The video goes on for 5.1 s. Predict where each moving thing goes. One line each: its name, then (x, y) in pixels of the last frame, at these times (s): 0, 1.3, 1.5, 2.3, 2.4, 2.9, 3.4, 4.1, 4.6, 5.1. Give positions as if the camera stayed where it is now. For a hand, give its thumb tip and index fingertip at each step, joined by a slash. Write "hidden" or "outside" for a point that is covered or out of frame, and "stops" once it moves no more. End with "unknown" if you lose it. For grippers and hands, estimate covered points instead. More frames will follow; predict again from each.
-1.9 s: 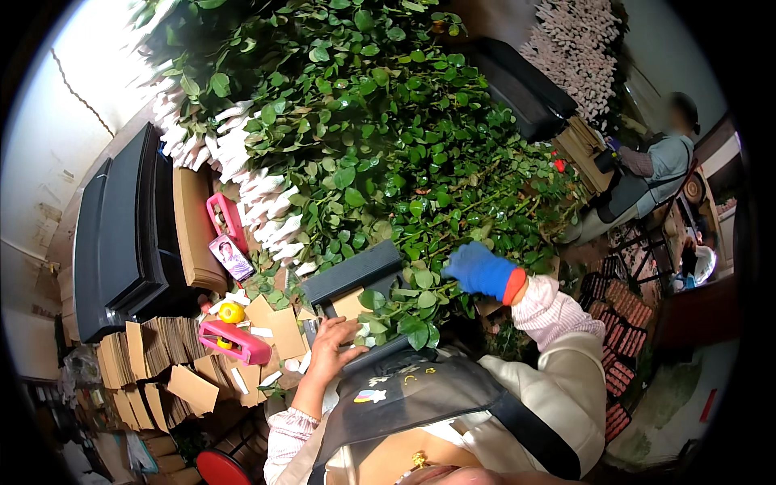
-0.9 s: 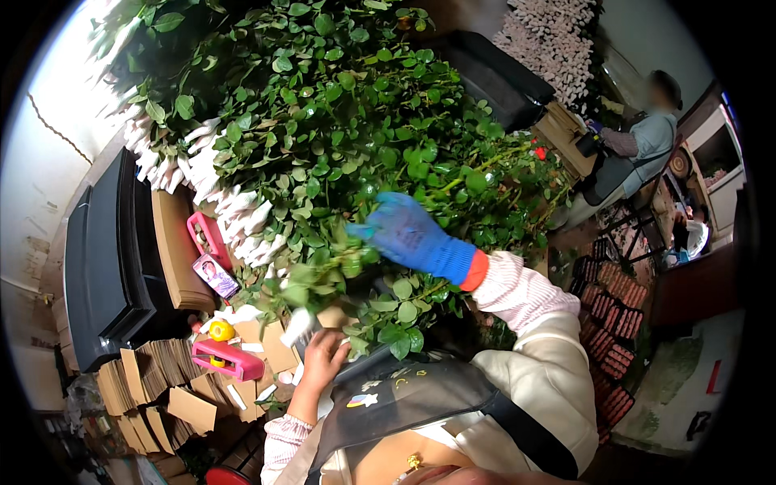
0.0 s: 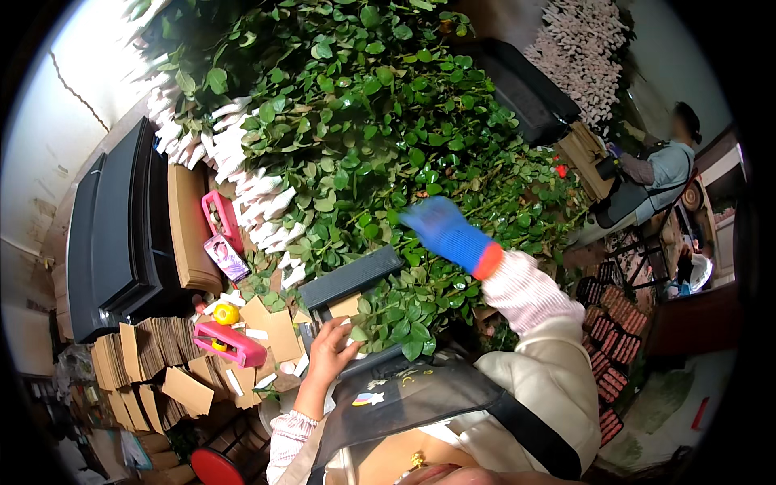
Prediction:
leafy rose stem with white net: hidden (414, 179) (431, 266) (433, 289) (433, 289) hidden hidden hidden hidden hidden
leafy rose stem with white net: hidden hidden hidden (432, 195) (435, 189) (429, 179) hidden hidden hidden hidden
leafy rose stem with white net: hidden hidden hidden hidden hidden hidden (402, 205) (411, 171) (417, 206) (412, 265)
white mesh bud sleeve: hidden hidden hidden hidden hidden hidden hidden (300, 172) (324, 269) (344, 303)
left hand: (358, 343)/(351, 328) (348, 329)/(343, 320) (350, 333)/(333, 304) (352, 329)/(342, 308) (352, 330)/(345, 308) (354, 331)/(347, 310) (353, 329)/(347, 307) (352, 326)/(347, 305) (353, 325)/(346, 303) (358, 323)/(349, 308)
right hand: (423, 229)/(406, 218) (446, 183)/(425, 173) (460, 254)/(441, 247) (442, 197)/(437, 192) (446, 197)/(444, 191) (488, 165)/(478, 153) (414, 212)/(414, 207) (424, 195)/(419, 182) (448, 205)/(436, 192) (435, 275)/(419, 250)

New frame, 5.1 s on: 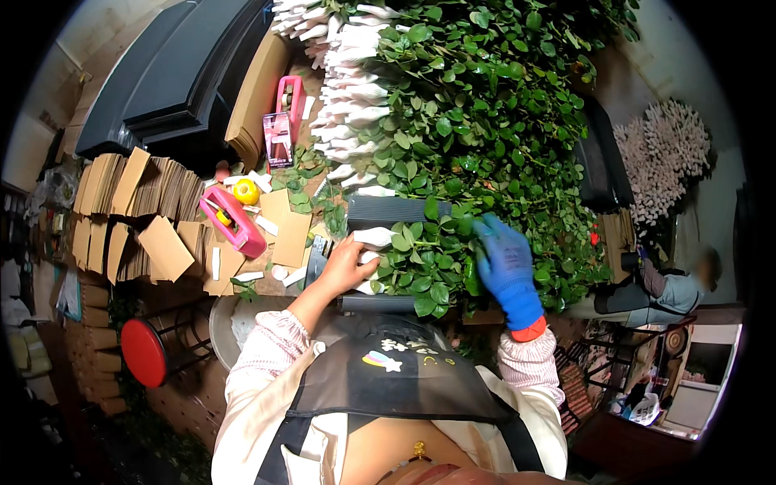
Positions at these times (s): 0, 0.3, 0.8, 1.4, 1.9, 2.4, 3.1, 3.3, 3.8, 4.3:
white mesh bud sleeve: (373, 236) (377, 232) (319, 231) hidden hidden hidden hidden hidden hidden hidden
white mesh bud sleeve: hidden hidden (362, 285) (362, 285) (362, 285) (362, 285) (364, 280) (310, 291) hidden hidden
left hand: (377, 261)/(375, 243) (379, 256)/(373, 239) (308, 232)/(312, 240) (311, 228)/(316, 240) (341, 248)/(336, 256) (354, 265)/(348, 270) (356, 269)/(352, 275) (305, 284)/(300, 287) (375, 293)/(363, 241) (377, 282)/(366, 244)
right hand: (475, 252)/(475, 222) (403, 246)/(412, 235) (401, 242)/(405, 238) (399, 243)/(401, 238) (400, 254)/(407, 243) (395, 276)/(407, 233) (390, 287)/(393, 278) (392, 286)/(394, 282) (394, 286)/(394, 278) (390, 275)/(393, 266)

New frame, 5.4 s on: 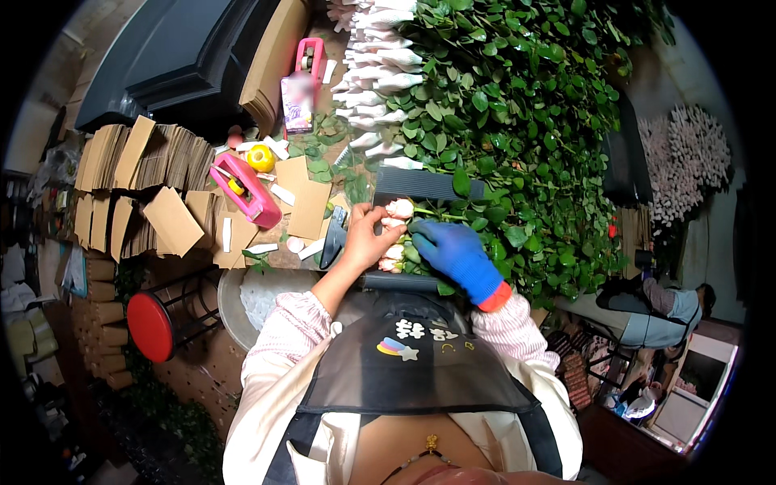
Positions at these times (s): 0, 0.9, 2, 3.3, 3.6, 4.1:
small brown cardboard divider: (309, 210) (315, 202) (408, 238) (403, 210) hidden hidden
left hand: (402, 233)/(389, 215) (318, 220)/(298, 198) (401, 266)/(416, 209) (405, 260)/(415, 237) (406, 257)/(409, 242) (351, 259)/(328, 223)
right hand: (422, 238)/(420, 224) (435, 231)/(432, 204) (423, 237)/(433, 238) (425, 195)/(431, 175) (423, 234)/(415, 220) (427, 251)/(416, 228)

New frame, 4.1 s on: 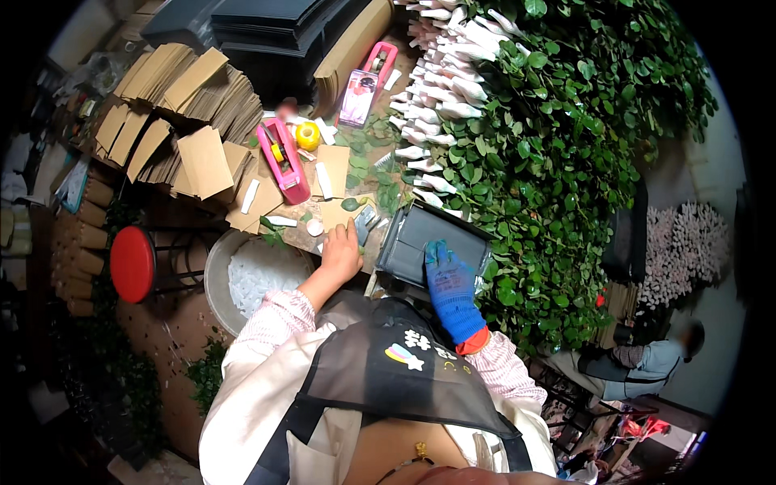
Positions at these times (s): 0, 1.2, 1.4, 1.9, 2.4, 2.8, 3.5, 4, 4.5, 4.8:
black stapler: (363, 226) (384, 246) (362, 248) (372, 256) (386, 207) (374, 204) (502, 278) (470, 292) stops
left hand: (360, 258)/(349, 218) (357, 260)/(360, 241) (336, 257)/(344, 239) (361, 250)/(360, 245) (375, 193)/(378, 188) (355, 201)/(364, 188) (438, 286)/(469, 237) (434, 279)/(455, 250) unknown
right hand: (438, 269)/(434, 244) (437, 268)/(435, 246) (439, 266)/(435, 245) (445, 266)/(439, 243) (443, 269)/(437, 245) (430, 277)/(437, 248) (475, 291)/(488, 277) (466, 322)/(486, 296) (463, 322)/(482, 297) (468, 317)/(483, 303)

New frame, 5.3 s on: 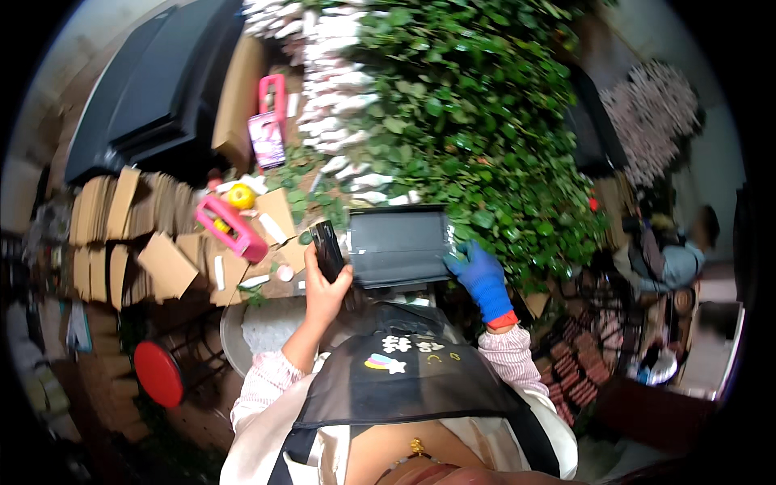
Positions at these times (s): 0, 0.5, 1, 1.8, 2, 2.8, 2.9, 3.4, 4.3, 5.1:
black corrugated bouquet wrapper: (399, 246) (401, 243) (399, 244) (398, 245) (397, 247) (398, 244) (398, 244) (399, 247) (402, 245) (492, 280)
left hand: (352, 267)/(324, 239) (271, 242)/(251, 240) (259, 252)/(265, 263) (337, 270)/(318, 272) (252, 249)/(239, 253) (259, 254)/(266, 260) (265, 255)/(271, 259) (441, 219)/(447, 210) (320, 268)/(312, 256) (439, 289)/(466, 219)
right hand: (448, 257)/(462, 250) (446, 256)/(444, 242) (438, 266)/(435, 250) (428, 269)/(424, 259) (401, 275)/(394, 262) (309, 306)/(315, 299) (308, 310)/(314, 304) (472, 293)/(457, 300) (398, 310)/(387, 288) (549, 313)/(549, 297)

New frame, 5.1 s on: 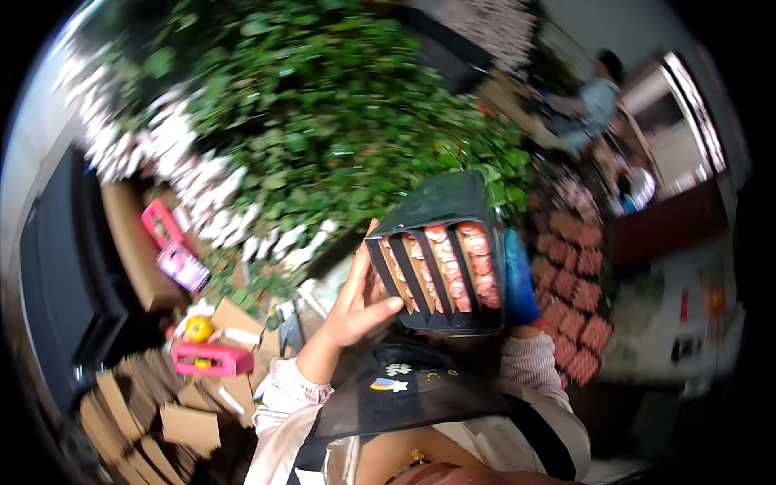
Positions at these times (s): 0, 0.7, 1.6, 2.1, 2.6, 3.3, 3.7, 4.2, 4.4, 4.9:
black corrugated bouquet wrapper: (439, 255) (561, 373) outside (473, 439) (485, 442) hidden hidden hidden hidden hidden
flat black wrapping sheet: (42, 291) (42, 291) (42, 291) (42, 291) (42, 291) (42, 291) (39, 309) (28, 291) (134, 263) (405, 174)
left hand: (399, 302)/(380, 227) (489, 406)/(523, 399) (410, 360)/(419, 355) (368, 338)/(366, 331) (348, 361)/(351, 347) (166, 321)/(149, 295) (82, 400)/(65, 381) (57, 354)/(25, 333) (371, 278)/(400, 284) (285, 302)/(268, 279)
right hand: (506, 242)/(498, 227) (566, 387)/(568, 372) outside (466, 436)/(462, 444) (459, 424)/(459, 429) (340, 311)/(327, 293) (341, 317)/(328, 301) (337, 327)/(307, 298) (332, 271)/(313, 207) (538, 96)/(537, 76)

